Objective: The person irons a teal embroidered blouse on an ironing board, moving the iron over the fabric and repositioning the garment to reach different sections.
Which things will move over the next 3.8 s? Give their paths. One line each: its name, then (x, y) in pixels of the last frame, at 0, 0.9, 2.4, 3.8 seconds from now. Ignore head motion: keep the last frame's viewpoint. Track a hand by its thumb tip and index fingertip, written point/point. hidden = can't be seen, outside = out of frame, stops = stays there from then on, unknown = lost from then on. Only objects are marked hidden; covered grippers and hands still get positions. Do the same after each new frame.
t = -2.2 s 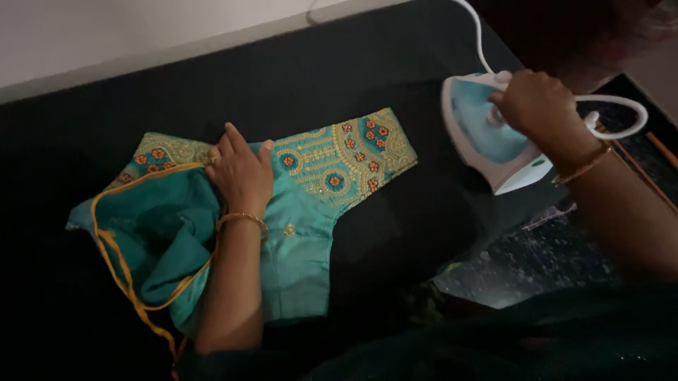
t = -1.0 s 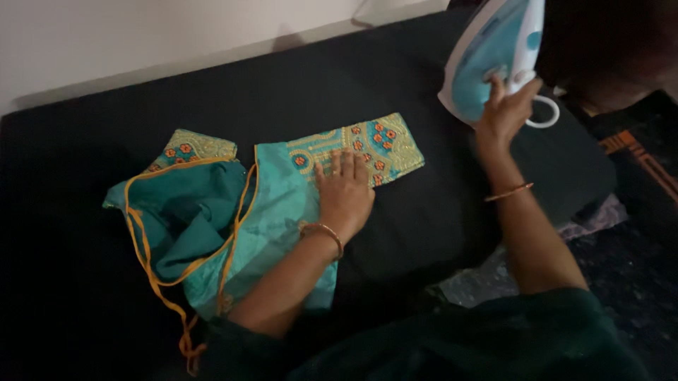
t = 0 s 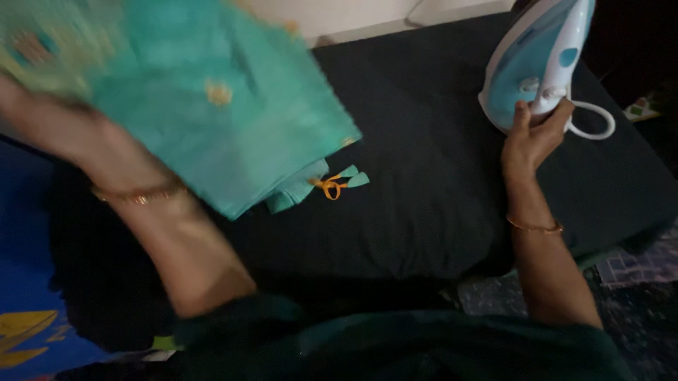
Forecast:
teal embroidered blouse: (207, 90) (212, 165) (307, 16) (326, 172)
white and blue steam iron: (537, 66) (552, 64) stops
left hand: (39, 79)/(58, 32) (335, 129)/(339, 125) (205, 75)/(209, 70) (426, 110)/(420, 90)
right hand: (521, 104)/(555, 92) (387, 143)/(415, 100) (476, 32)/(464, 23) (401, 157)/(431, 129)

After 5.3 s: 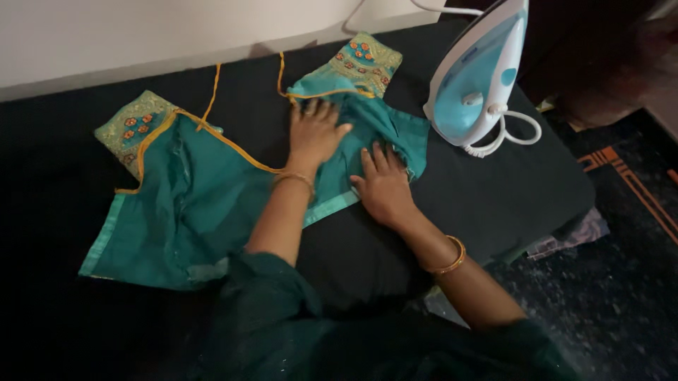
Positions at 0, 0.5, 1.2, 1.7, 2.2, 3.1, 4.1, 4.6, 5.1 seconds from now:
white and blue steam iron: (477, 78) (481, 77) (405, 200) (402, 173) (385, 155) (395, 163) (347, 122) (384, 165) (372, 156)
left hand: (351, 133)/(340, 107) (327, 140)/(313, 115) (317, 132)/(314, 113) (318, 130)/(313, 116) (317, 134)/(310, 118) (332, 103)/(321, 82) (285, 83)/(296, 72) (273, 87)/(287, 74) (276, 85)/(286, 73)
right hand: (357, 178)/(368, 150) (467, 114)/(484, 106) (410, 184)/(437, 175) (400, 151)/(422, 141) (394, 131)/(408, 124) (401, 135)/(412, 136) (353, 91)/(357, 82) (393, 142)/(404, 133) (379, 128)/(390, 121)

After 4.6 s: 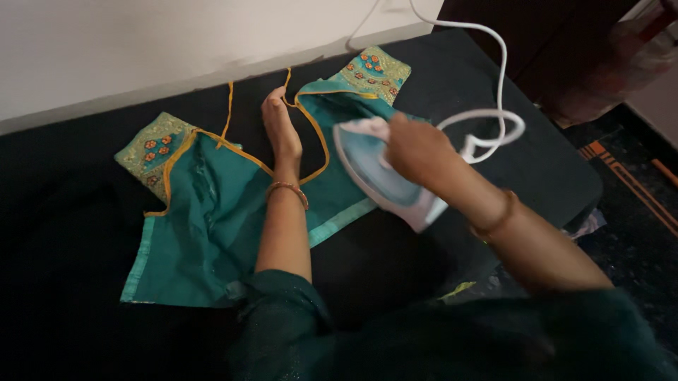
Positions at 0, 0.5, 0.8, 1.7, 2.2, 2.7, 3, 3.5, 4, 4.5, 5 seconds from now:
teal embroidered blouse: (278, 201) (278, 201) (278, 201) (278, 201) (278, 202) (271, 188) (276, 199) (276, 199) (273, 189) (276, 189) (268, 186)
white and blue steam iron: (387, 169) (374, 162) (344, 135) (416, 209) (390, 179) (345, 129) (364, 153) (391, 207) (327, 184) (317, 195) (320, 193)
left hand: (273, 102)/(285, 89) (276, 100)/(283, 88) (277, 101)/(287, 90) (315, 113)/(319, 121) (326, 78)/(322, 83) (279, 92)/(295, 105) (267, 127)/(270, 134) (277, 127)/(269, 133) (162, 138)/(167, 107) (227, 150)/(226, 136) (109, 103)/(74, 120)
right hand: (393, 147)/(403, 138) (378, 135)/(388, 127) (350, 102)/(354, 96) (421, 192)/(439, 186) (398, 155)/(410, 149) (347, 100)/(352, 92) (368, 130)/(368, 119) (395, 193)/(401, 173) (333, 168)/(326, 144) (322, 179)/(320, 161) (327, 170)/(328, 159)

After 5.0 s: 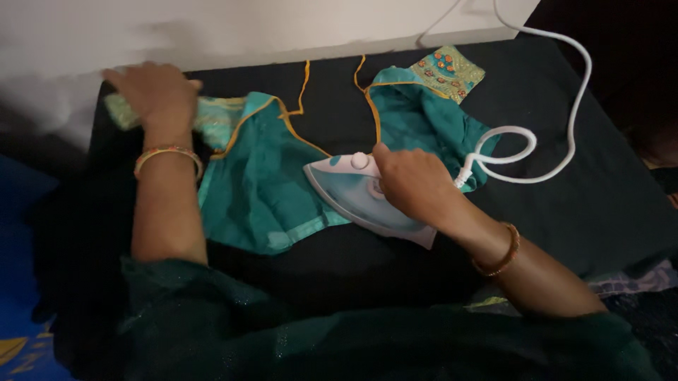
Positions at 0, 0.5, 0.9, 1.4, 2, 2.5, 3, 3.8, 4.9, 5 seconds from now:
teal embroidered blouse: (323, 178) (334, 171) (329, 163) (320, 159) (327, 174) (330, 172) (335, 171) (331, 183) stops
white and blue steam iron: (373, 195) (332, 188) (311, 156) (301, 143) (338, 230) (336, 183) (335, 182) (445, 208) (393, 210) (430, 222)
left hand: (201, 80)/(171, 92) (273, 113)/(268, 102) (251, 70)/(245, 78) (264, 197)/(238, 231) (247, 172)/(223, 160) (239, 142)/(240, 151) (230, 137)/(238, 133) (299, 162)/(301, 156) (305, 166)/(311, 163) (322, 168)/(319, 174)
right hand: (384, 173)/(387, 162) (336, 171)/(342, 155) (300, 128)/(304, 120) (289, 116)/(285, 106) (332, 220)/(342, 200) (333, 165)/(339, 151) (330, 166)/(329, 148) (455, 190)/(475, 183) (403, 190)/(412, 180) (438, 201)/(451, 191)

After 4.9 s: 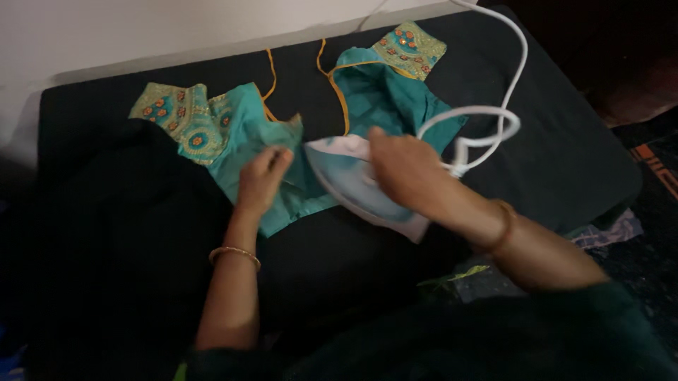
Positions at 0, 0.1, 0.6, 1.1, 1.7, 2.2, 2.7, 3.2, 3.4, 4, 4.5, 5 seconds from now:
teal embroidered blouse: (302, 164) (301, 162) (304, 157) (310, 158) (304, 154) (304, 154) (301, 150) (296, 147) stops
white and blue steam iron: (369, 182) (405, 189) (417, 157) (377, 100) (384, 131) (422, 177) (316, 175) (266, 105) (273, 115) (285, 181) (311, 228) (559, 186)
left hand: (275, 147)/(281, 144) (293, 148)/(291, 155) (364, 84)/(357, 74) (315, 33)/(322, 46) (318, 185)/(311, 157) (347, 188)/(339, 167) (198, 130)/(210, 130) (194, 127)/(206, 131) (190, 127)/(206, 129) (148, 122)/(183, 123) (145, 123)/(184, 125) (334, 66)/(333, 66)
right hand: (376, 161)/(384, 150) (411, 168)/(423, 157) (424, 137)/(443, 127) (384, 73)/(385, 67) (393, 109)/(399, 96) (418, 162)/(440, 149) (312, 163)/(333, 138) (250, 69)/(250, 66) (262, 83)/(254, 75) (283, 162)/(286, 147) (321, 225)/(319, 205) (574, 201)/(611, 184)

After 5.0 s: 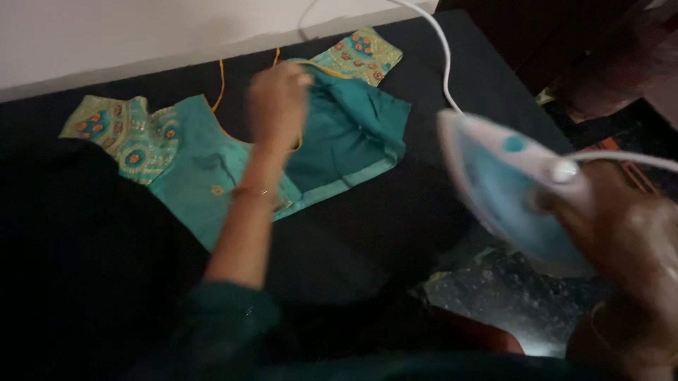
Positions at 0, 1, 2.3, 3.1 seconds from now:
white and blue steam iron: (524, 193) (396, 153) (401, 206) (318, 103)
left hand: (302, 81)/(301, 81) (322, 192)/(329, 181) (301, 142)/(298, 154) (321, 171)/(305, 166)
right hand: (538, 206)/(571, 189) (403, 140)/(424, 125) (401, 191)/(416, 178) (322, 75)/(318, 68)

